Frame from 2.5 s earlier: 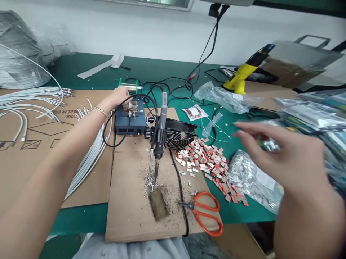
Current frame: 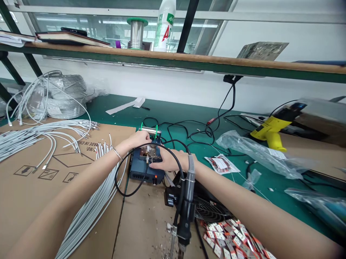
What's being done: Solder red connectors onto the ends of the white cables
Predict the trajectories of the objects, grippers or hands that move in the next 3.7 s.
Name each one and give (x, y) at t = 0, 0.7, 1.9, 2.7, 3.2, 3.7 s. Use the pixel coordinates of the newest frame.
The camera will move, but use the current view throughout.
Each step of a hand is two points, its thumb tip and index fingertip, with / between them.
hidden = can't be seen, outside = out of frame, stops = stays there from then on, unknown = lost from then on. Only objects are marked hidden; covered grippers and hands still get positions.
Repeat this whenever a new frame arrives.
left hand: (149, 141)/(145, 144) (150, 141)/(147, 145) (149, 134)/(147, 137) (150, 138)/(147, 142) stops

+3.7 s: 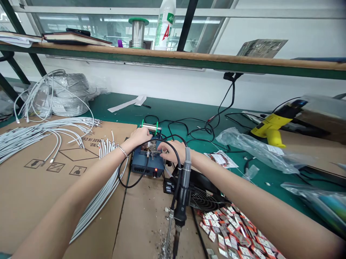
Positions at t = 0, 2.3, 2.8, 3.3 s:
right hand: (161, 154)/(157, 150) (153, 160)/(157, 146) (161, 155)/(159, 148) unknown

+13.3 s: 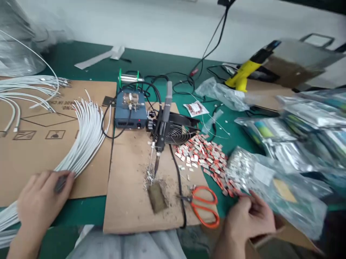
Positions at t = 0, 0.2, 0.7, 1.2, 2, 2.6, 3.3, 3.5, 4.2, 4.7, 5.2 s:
brown cleaning sponge: (157, 197) (157, 197) (157, 197) (156, 193) (167, 193) (166, 186) (164, 192) (165, 205) (157, 210) stops
single white cable: hidden hidden (58, 172) hidden outside outside outside outside outside outside outside
left hand: (75, 174)/(69, 175) (78, 175)/(70, 173) (63, 173)/(63, 163) unknown
right hand: (245, 195)/(250, 193) (248, 200)/(256, 194) (208, 206)/(200, 200) (153, 196)/(164, 193) (164, 190)/(163, 190) (167, 186)/(165, 184) (166, 191)/(164, 189) (164, 204)/(163, 200) (149, 256)/(147, 249) outside (165, 258)/outside

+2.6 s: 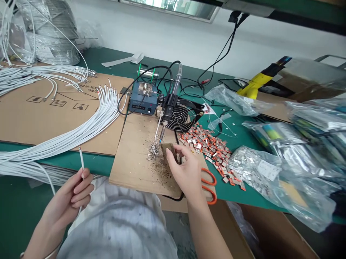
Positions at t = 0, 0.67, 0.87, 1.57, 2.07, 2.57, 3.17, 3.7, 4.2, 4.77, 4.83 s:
brown cleaning sponge: (168, 153) (166, 156) (166, 166) (158, 171) stops
single white cable: (53, 189) (53, 187) (57, 189) (79, 201) (88, 200) (85, 201) (88, 202) (79, 206) (85, 206) (90, 201) (93, 201)
left hand: (83, 171)/(82, 179) (85, 167)/(83, 176) (93, 175)/(92, 185) (141, 194)/(139, 202) (151, 198)/(147, 206) (144, 202)/(142, 209) (144, 206)/(145, 215) (141, 207)/(140, 215) (150, 212)/(142, 220) (146, 210)/(137, 230) (146, 211)/(139, 229)
right hand: (169, 151)/(168, 151) (168, 154)/(166, 155) (165, 163)/(164, 163) (148, 192)/(147, 186) (150, 193)/(154, 203) (162, 188)/(161, 188) (148, 203)/(143, 204) (146, 206)/(147, 205) (164, 191)/(164, 201) (143, 215)/(146, 222) (146, 214)/(149, 221)

